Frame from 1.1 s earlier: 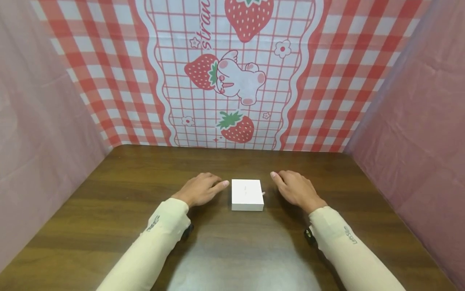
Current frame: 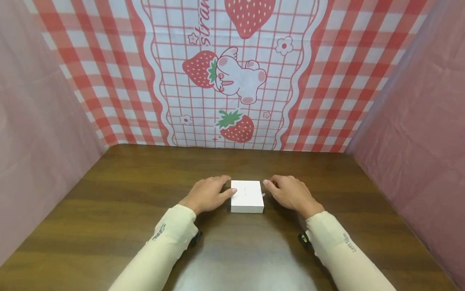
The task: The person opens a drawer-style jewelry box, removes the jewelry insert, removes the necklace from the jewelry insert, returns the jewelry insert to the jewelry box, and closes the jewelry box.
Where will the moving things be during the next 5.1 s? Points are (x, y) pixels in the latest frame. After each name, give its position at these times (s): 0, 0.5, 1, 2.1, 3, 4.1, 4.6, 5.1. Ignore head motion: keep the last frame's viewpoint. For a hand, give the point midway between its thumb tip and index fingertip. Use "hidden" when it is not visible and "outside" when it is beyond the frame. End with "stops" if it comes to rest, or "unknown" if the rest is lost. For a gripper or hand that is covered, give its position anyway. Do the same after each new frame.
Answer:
left hand: (238, 184) (241, 182) (247, 183) (252, 184) (252, 185) unknown
right hand: (270, 183) (268, 186) (269, 188) (264, 190) (267, 195) (269, 195) stops

